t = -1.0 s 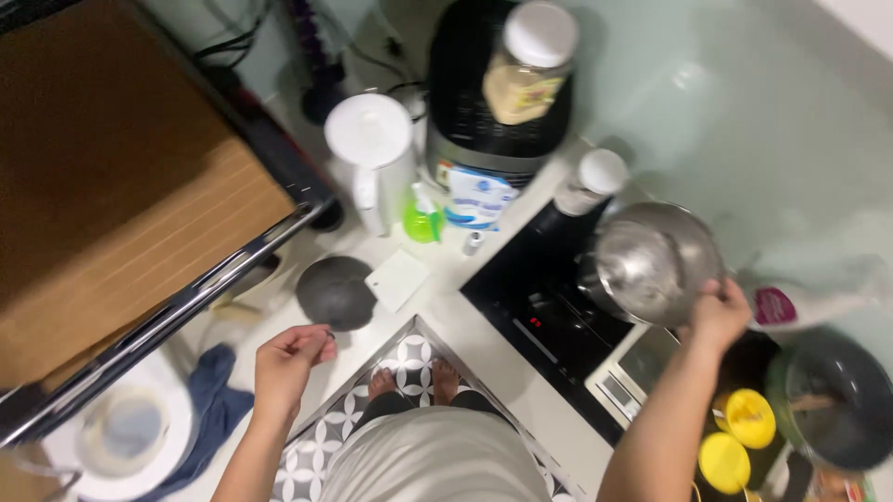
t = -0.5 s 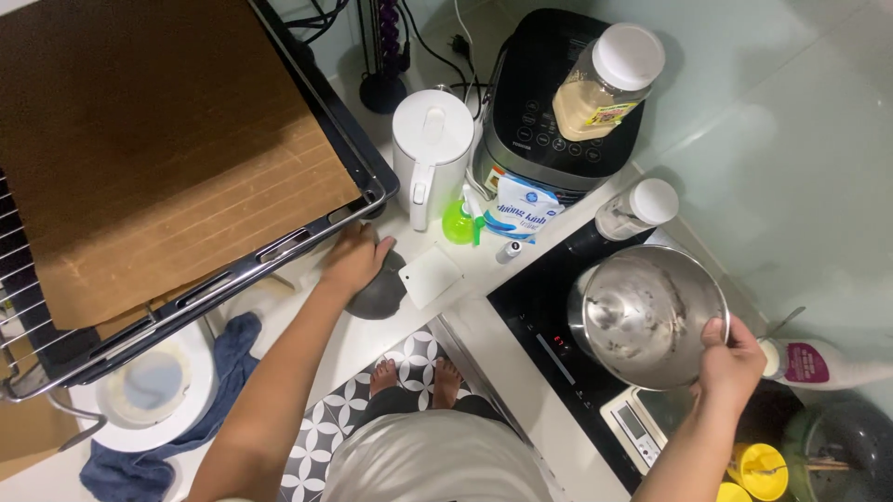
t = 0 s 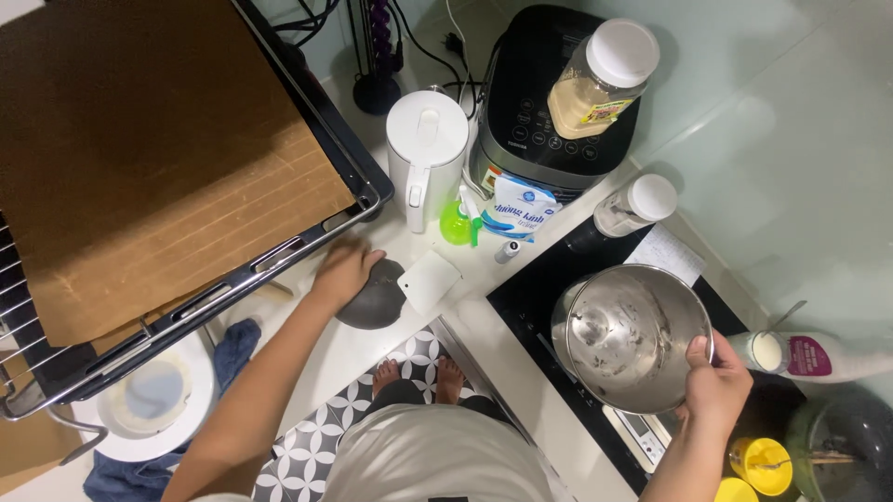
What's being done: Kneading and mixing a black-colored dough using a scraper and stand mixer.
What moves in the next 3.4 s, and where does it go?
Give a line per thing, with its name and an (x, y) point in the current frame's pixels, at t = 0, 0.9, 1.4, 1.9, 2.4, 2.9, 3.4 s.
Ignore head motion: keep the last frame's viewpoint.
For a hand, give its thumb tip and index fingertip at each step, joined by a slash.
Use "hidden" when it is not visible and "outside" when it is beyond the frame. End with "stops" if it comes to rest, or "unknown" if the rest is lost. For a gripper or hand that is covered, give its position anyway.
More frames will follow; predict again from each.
stainless steel mixing bowl: (633, 336) (643, 296) stops
black dough ball: (370, 293) (371, 295) (364, 313) (399, 306) (388, 311) (417, 314) (401, 309)
left hand: (381, 253)/(370, 245) (381, 249)/(374, 256) (388, 277)/(373, 293) (363, 261)/(377, 277) (360, 264)/(384, 274) (385, 262)/(375, 268) (392, 272)/(401, 277)
right hand: (695, 335)/(700, 323) (707, 304)/(713, 305) (443, 310)/(426, 286) (419, 257)/(399, 263) (423, 277)/(412, 254) (444, 267)/(417, 274) (483, 263)/(428, 261)

